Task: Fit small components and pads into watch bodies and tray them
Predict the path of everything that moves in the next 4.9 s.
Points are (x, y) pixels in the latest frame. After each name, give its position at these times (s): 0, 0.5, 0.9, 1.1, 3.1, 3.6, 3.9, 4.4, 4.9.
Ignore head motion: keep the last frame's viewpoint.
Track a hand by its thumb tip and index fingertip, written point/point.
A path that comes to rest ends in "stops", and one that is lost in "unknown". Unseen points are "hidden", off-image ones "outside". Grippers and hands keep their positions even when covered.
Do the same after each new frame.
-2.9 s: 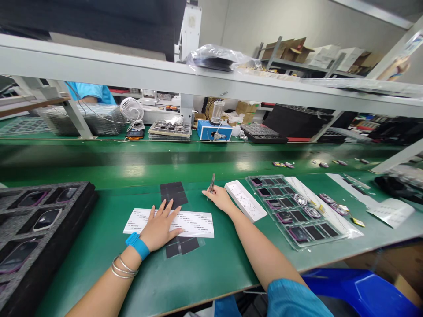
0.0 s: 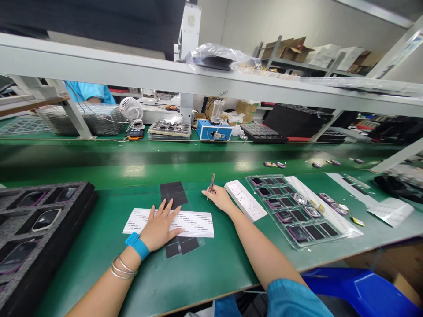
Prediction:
metal tweezers: (212, 185) (212, 185) (212, 185) (212, 185) (209, 201) stops
purple watch body with black screen: (270, 164) (270, 164) (270, 164) (270, 164) hidden (222, 160) (144, 181) (148, 189) (175, 181)

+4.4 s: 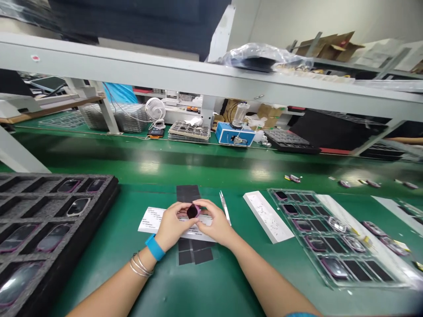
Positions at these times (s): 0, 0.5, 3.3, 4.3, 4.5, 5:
purple watch body with black screen: (193, 211) (196, 208) hidden hidden hidden (54, 208)
watch body with dangling yellow battery: (295, 178) (295, 178) hidden (207, 212) (198, 225) (194, 226)
left hand: (197, 218)/(194, 206) (192, 213)/(192, 200) (195, 232)/(194, 218) (197, 210)/(193, 195) (205, 227)/(204, 212) (203, 225)/(204, 215)

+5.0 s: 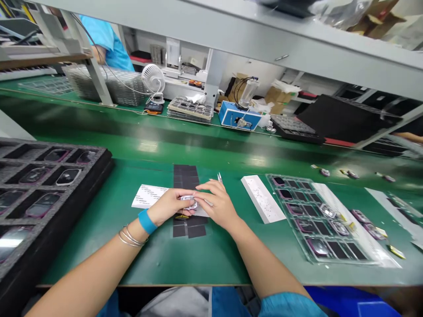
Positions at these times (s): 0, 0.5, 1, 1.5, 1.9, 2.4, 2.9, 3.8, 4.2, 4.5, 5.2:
metal tweezers: (220, 180) (220, 180) (220, 180) (220, 180) (220, 180) (220, 180) (220, 180) (220, 180) (220, 180) (223, 188) (231, 176)
watch body with dangling yellow battery: (189, 203) (189, 202) (188, 201) (190, 200) (190, 207) (189, 204) (189, 200) (190, 198) (190, 194) stops
left hand: (199, 202)/(200, 193) (199, 202)/(200, 196) (197, 201)/(198, 193) (197, 200)/(198, 195) (198, 205)/(199, 203) (198, 204)/(200, 199) (198, 198)/(200, 193) (196, 199)/(200, 191) (199, 195)/(199, 187) (189, 187)/(194, 186) (190, 189)/(193, 185)
right hand: (198, 197)/(192, 197) (199, 195)/(193, 196) (216, 183)/(211, 186) (235, 181)/(230, 181) (203, 201)/(192, 200) (200, 200)/(193, 199) (198, 197)/(192, 197) (196, 195)/(196, 193) (220, 176)/(219, 173) (219, 181)/(220, 175) (235, 173)/(234, 166)

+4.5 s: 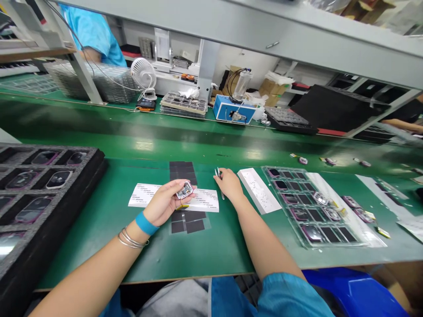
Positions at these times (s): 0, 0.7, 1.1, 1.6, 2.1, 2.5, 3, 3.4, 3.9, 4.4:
metal tweezers: (219, 182) (227, 170) (232, 168) (221, 176) (220, 176) (221, 176) (224, 176) (218, 176) (214, 186) (212, 186)
watch body with dangling yellow battery: (184, 190) (185, 188) (193, 199) (201, 211) (201, 211) (202, 212) (202, 212) (183, 188) (181, 185) (180, 185)
left hand: (185, 183)/(190, 182) (186, 185)/(189, 181) (198, 198)/(201, 193) (209, 214)/(203, 194) (209, 214)/(205, 193) (210, 214)/(206, 193) (210, 214)/(205, 194) (186, 185)/(187, 178) (183, 181)/(183, 173) (183, 181)/(181, 175)
right hand: (215, 176)/(217, 170) (231, 167)/(230, 160) (221, 170)/(218, 172) (211, 183)/(214, 180) (211, 183)/(213, 181) (211, 184)/(214, 181) (216, 181)/(217, 180) (215, 174)/(218, 175) (198, 186)/(202, 186) (198, 187)/(201, 187)

